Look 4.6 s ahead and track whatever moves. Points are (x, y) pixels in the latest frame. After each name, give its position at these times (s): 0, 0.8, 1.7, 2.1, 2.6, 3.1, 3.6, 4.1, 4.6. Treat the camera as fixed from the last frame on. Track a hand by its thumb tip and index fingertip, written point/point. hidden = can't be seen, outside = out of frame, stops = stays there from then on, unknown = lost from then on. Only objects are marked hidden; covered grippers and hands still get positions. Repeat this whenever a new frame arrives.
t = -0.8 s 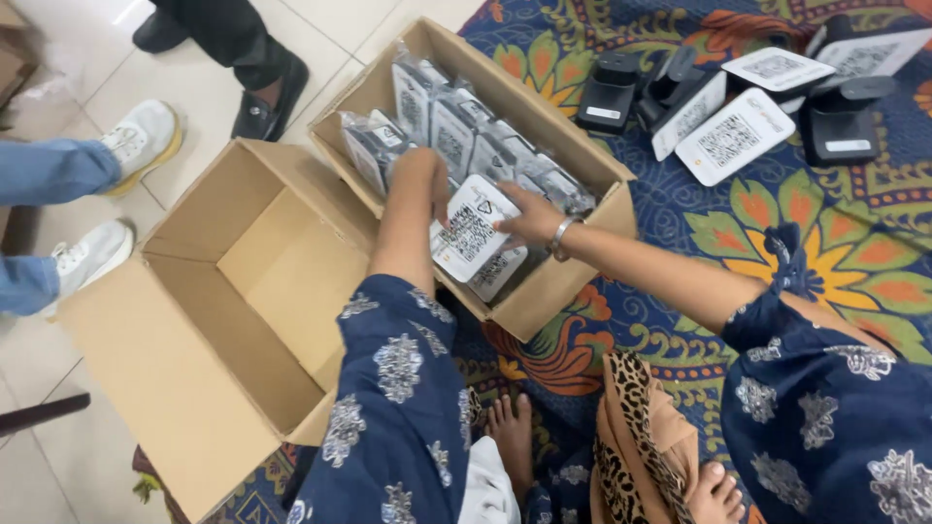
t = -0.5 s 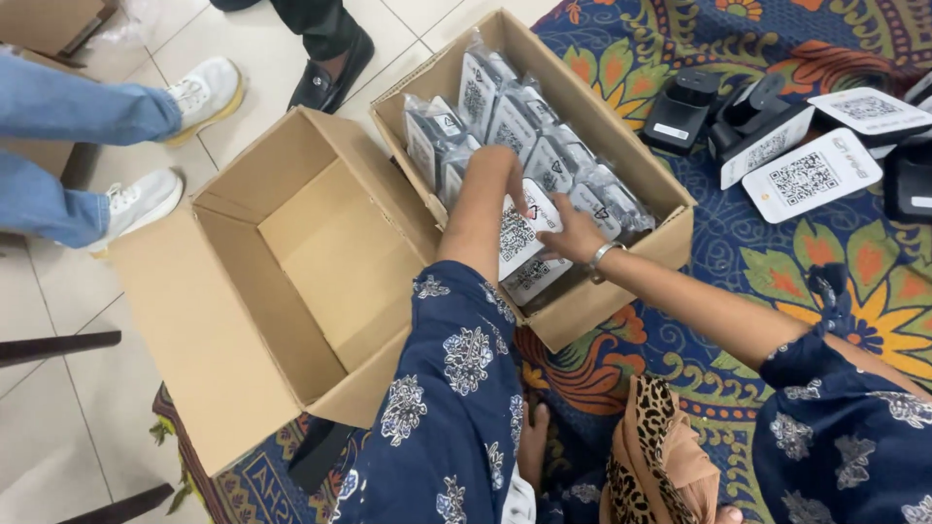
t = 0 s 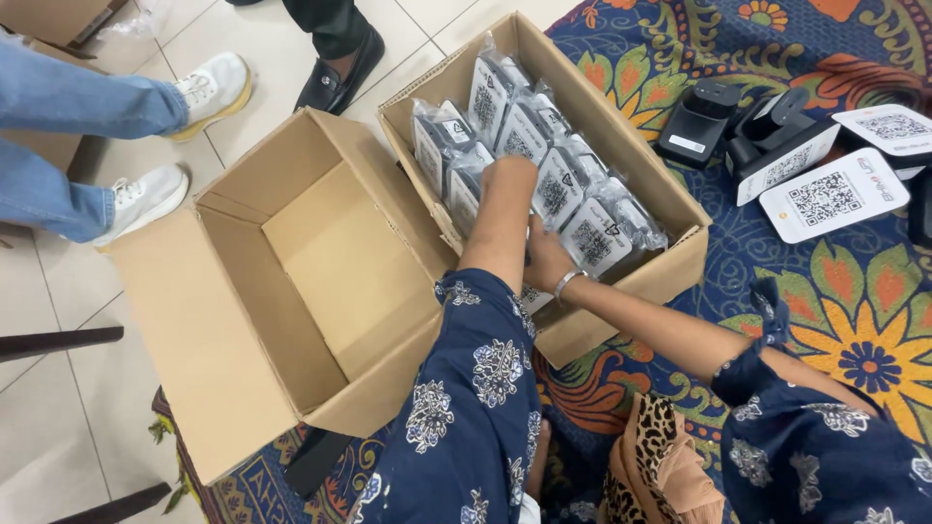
plastic-wrapped QR device: (527, 245) (561, 213) stops
black QR stand device: (698, 124) (698, 124) (698, 124) (698, 124) (698, 124) (716, 109) (754, 95) (782, 147) (925, 188)
black QR stand device: (765, 128) (765, 128) (765, 128) (765, 128) (765, 128) (780, 135) (780, 156) (766, 243) (773, 313)
black QR stand device: (891, 131) (891, 131) (891, 131) (891, 131) (891, 131) (854, 133) (844, 147) (868, 277) (871, 343)
black QR stand device: (786, 160) (786, 160) (767, 195) (734, 327) (737, 358) stops
black QR stand device: (833, 195) (833, 195) (778, 234) (776, 385) (824, 409) stops
left hand: (533, 221)/(508, 207) (685, 110)/(688, 100) (720, 203)/(719, 190) (715, 329)/(695, 303) (728, 137)/(728, 84) (769, 135)/(730, 105) (758, 164)/(730, 127) (746, 240)/(742, 191) (722, 306)/(743, 261)
right hand: (509, 266)/(526, 220) (764, 156)/(757, 150) (789, 235)/(812, 219) (770, 360)/(746, 338) (828, 202)/(876, 163) (816, 183)/(870, 135) (795, 186)/(845, 158) (842, 335)/(855, 274) (859, 388)/(834, 312)

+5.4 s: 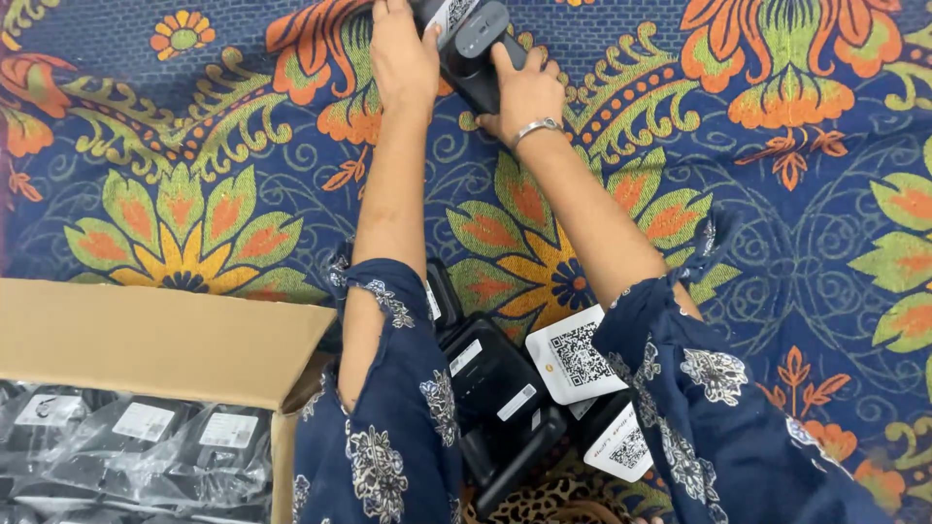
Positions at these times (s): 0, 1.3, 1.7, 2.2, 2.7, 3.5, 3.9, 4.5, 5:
black QR stand device: (437, 295) (437, 295) (437, 295) (437, 295) (437, 295) (437, 295) (435, 192) (385, 192) (487, 157)
black QR stand device: (449, 17) (312, 321) outside (450, 423) (446, 374) (462, 371) (456, 383) stops
black QR stand device: (481, 58) (643, 233) (877, 434) (601, 399) (602, 369) (588, 325) (572, 325) (551, 332) (551, 332)
left hand: (434, 28)/(405, 1) (266, 36)/(263, 60) (540, 375)/(508, 338) (392, 343)/(398, 325) (412, 330)/(418, 321) (434, 326)/(425, 312) (432, 212)/(408, 183) (416, 178)/(402, 152) (455, 155)/(488, 137)
right hand: (483, 126)/(496, 46) (742, 278)/(642, 178) (804, 518)/(758, 374) (557, 436)/(607, 378) (560, 400)/(639, 377) (584, 385)/(635, 330) (588, 389)/(660, 298) (578, 404)/(640, 310) (579, 400)/(638, 304)

